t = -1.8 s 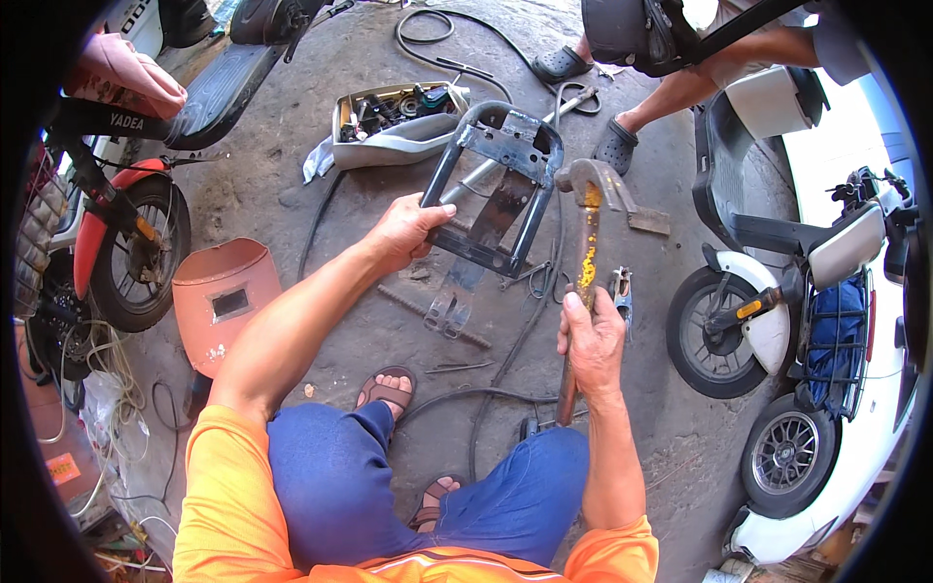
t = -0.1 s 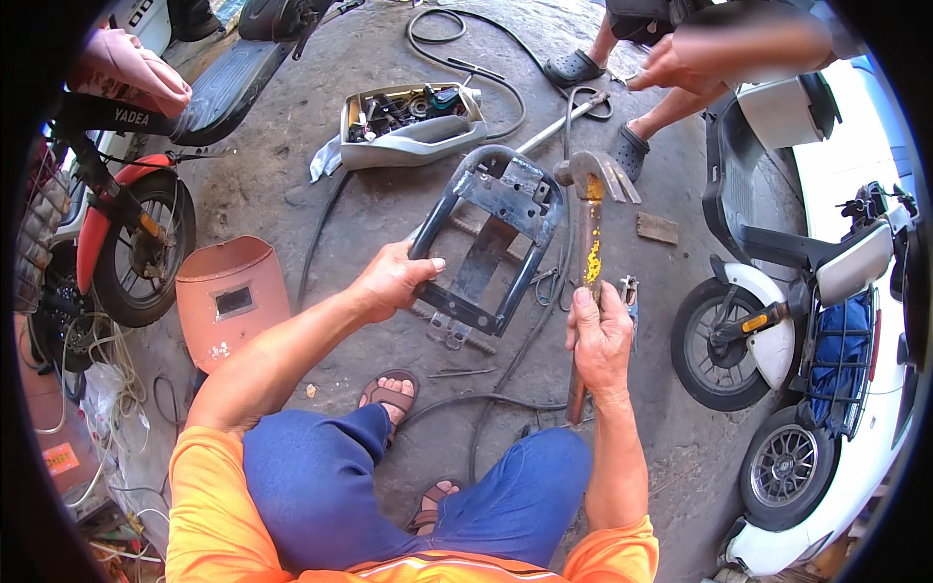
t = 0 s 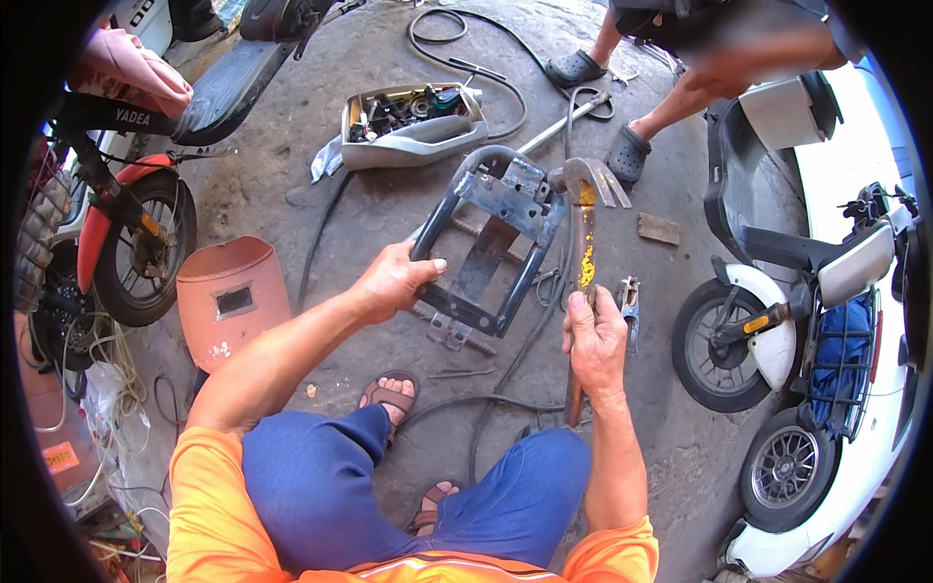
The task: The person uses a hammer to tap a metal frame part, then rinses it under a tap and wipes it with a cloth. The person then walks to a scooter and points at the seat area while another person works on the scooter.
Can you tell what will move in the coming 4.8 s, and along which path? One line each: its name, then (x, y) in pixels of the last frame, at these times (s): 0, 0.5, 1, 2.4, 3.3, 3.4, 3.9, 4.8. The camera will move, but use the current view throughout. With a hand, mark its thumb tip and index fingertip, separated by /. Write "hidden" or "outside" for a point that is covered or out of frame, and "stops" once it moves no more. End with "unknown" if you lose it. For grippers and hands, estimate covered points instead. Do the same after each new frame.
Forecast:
black metal rack frame: (488, 238) (488, 241) (497, 231) (444, 197) (399, 151) (423, 134) (664, 162) hidden
claw hammer with yellow-flecked handle: (585, 273) (565, 268) (609, 283) (584, 267) (574, 399) (566, 403) (569, 541) (569, 541)
left hand: (445, 264)/(431, 269) (447, 263)/(433, 265) (452, 251)/(437, 254) (399, 225)/(384, 229) (343, 204)/(339, 210) (362, 185)/(357, 191) (598, 184)/(556, 208) unknown
right hand: (575, 296)/(570, 300) (558, 284)/(557, 292) (604, 299)/(595, 306) (556, 304)/(558, 292) (561, 420)/(560, 426) (557, 427)/(565, 427) (684, 453)/(626, 394) outside

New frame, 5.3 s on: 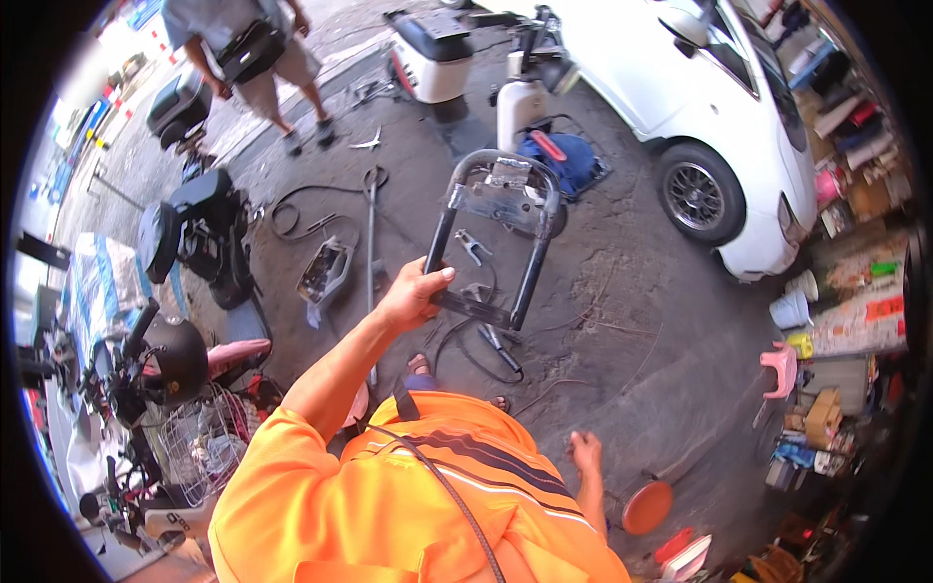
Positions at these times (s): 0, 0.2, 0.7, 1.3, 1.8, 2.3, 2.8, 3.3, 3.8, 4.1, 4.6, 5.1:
black metal rack frame: (493, 236) (577, 251) (724, 336) (739, 271) (739, 235) (794, 290) (796, 295) (792, 287) (767, 324) (701, 417) (700, 460) (777, 404)
left hand: (454, 270)/(446, 273) (533, 282)/(525, 290) (679, 367)/(674, 382) (720, 302)/(722, 309) (720, 255)/(719, 253) (779, 292)/(775, 295) (785, 296)/(780, 300) (783, 288)/(776, 291) (757, 318)/(746, 316) (665, 246)/(657, 243) (662, 236)/(654, 233) (816, 229)/(821, 228)
right hand: (574, 435)/(573, 437) (597, 401)/(602, 392) (646, 441)/(663, 429) (717, 320)/(734, 321) (740, 236)/(749, 246) (784, 305)/(781, 302) (785, 312)/(782, 308) (781, 304)/(776, 299) (764, 340)/(762, 339) (701, 417)/(700, 417) (706, 474)/(704, 472) (784, 423)/(781, 416)

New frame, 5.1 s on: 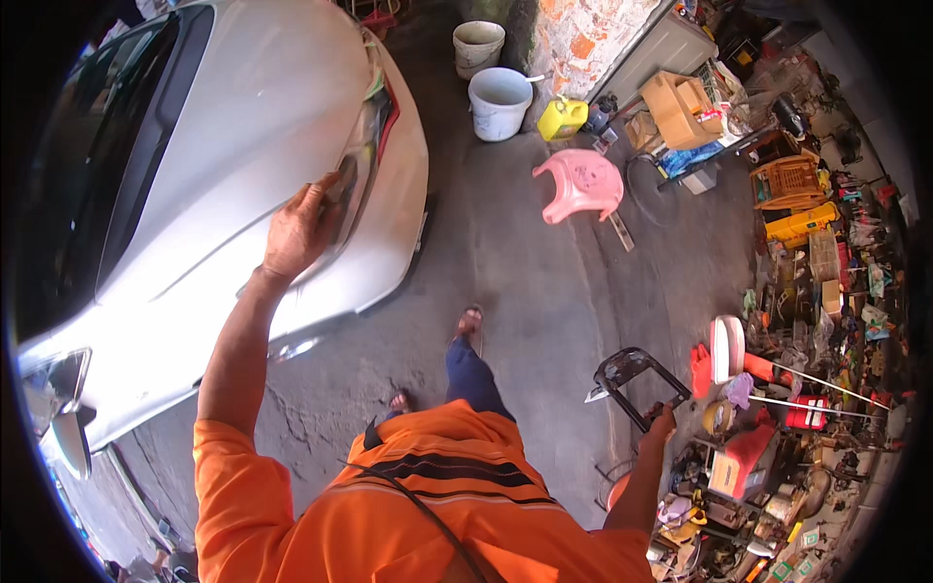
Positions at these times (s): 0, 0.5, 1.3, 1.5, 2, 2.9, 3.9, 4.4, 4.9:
black metal rack frame: (637, 386) (606, 157) outside outside outside outside outside outside outside
left hand: (327, 209)/(330, 175) (331, 126)/(327, 108) (388, 18)/(386, 17) (346, 6)/(343, 4) (319, 12)/(316, 14) outside outside stops
right hand: (670, 400)/(656, 404) (638, 157)/(627, 173) outside outside outside outside outside outside outside

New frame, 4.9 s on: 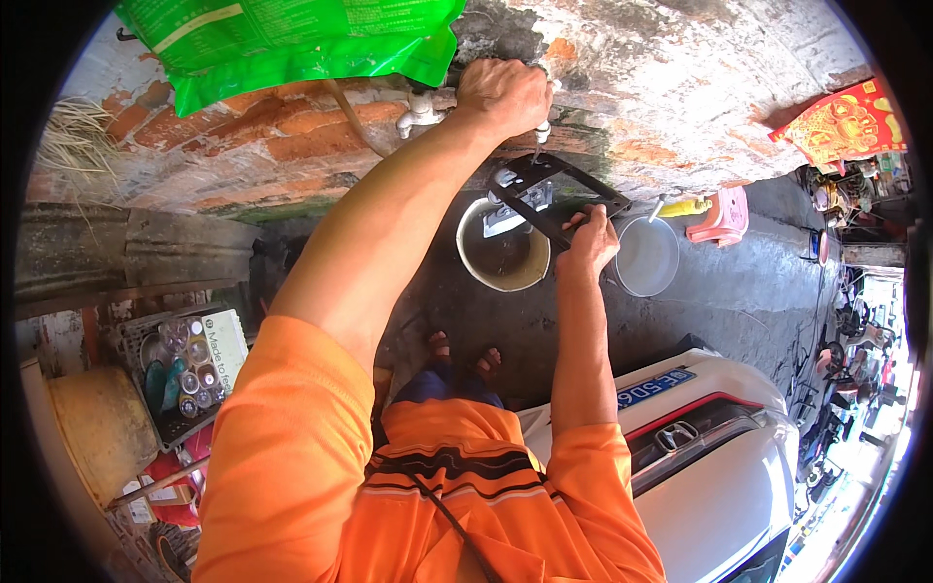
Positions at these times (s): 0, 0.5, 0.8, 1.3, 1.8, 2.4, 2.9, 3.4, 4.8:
black metal rack frame: (554, 197) (557, 200) (549, 197) (557, 180) (563, 181) (576, 196) (566, 217) (537, 200) (553, 192)
right hand: (602, 206)/(582, 207) (603, 201)/(586, 210) (580, 180)/(565, 192) (595, 176)/(584, 179) (604, 180)/(593, 182) (623, 198)/(606, 199) (619, 203)/(601, 212) (573, 179)/(562, 194) (586, 169)/(575, 181)

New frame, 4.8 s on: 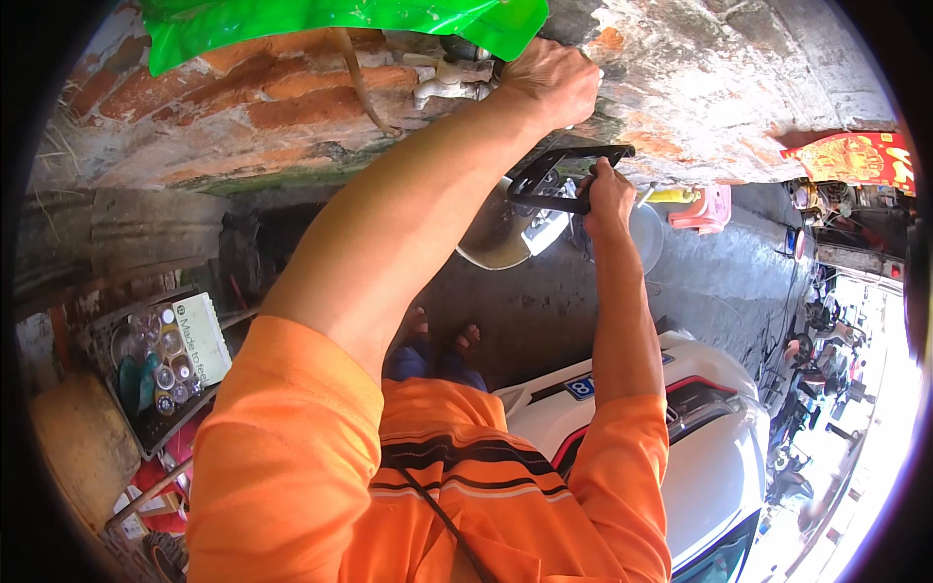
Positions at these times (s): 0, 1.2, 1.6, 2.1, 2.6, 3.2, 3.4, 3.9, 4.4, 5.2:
black metal rack frame: (564, 178) (576, 168) (591, 172) (568, 172) (602, 208) (703, 259) (722, 268) (755, 268) (760, 277) (817, 310)
white tap handle: (598, 76) hidden hidden hidden (596, 89) (594, 98) (594, 98) (594, 98) hidden hidden
left hand: (592, 84)/(568, 83) (589, 92)/(572, 93) (591, 92)/(571, 93) (592, 85)/(586, 75) (566, 81)/(587, 74) (503, 61)/(523, 45) (527, 110)/(553, 72) (523, 257)/(515, 245) (669, 234)/(664, 225) (731, 218)/(725, 214)
right hand: (601, 159)/(589, 169) (599, 152)/(589, 155) (620, 167)/(614, 166) (599, 164)/(591, 166) (644, 208)/(630, 211) (727, 293)/(718, 289) (738, 308)/(732, 304) (765, 308)/(760, 301) (757, 311)/(757, 305) (807, 337)/(809, 331)

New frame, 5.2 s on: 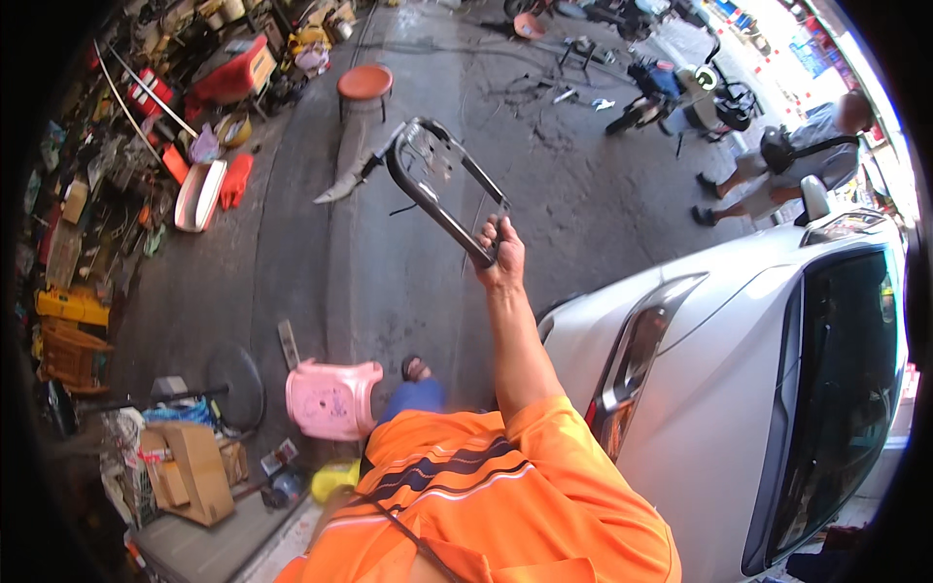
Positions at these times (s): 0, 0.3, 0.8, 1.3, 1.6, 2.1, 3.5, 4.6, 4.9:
black metal rack frame: (448, 189) (521, 146) (588, 145) (624, 173) (621, 135) (557, 49) (483, 33) outside outside
blue cloth: hidden (379, 66) (379, 66) (379, 66) (379, 66) (379, 66) (413, 40) outside outside
left hand: (349, 485)/(348, 479) (298, 369)/(301, 365) (377, 297)/(380, 303) (407, 188)/(402, 200) (416, 68)/(408, 78) (406, 54)/(387, 63) (414, 37)/(409, 40) outside outside
right hand: (513, 217)/(499, 219) (574, 177)/(558, 174) (620, 159)/(611, 158) (649, 165)/(643, 169) (635, 126)/(632, 132) (567, 47)/(565, 50) (498, 22)/(495, 27) outside outside

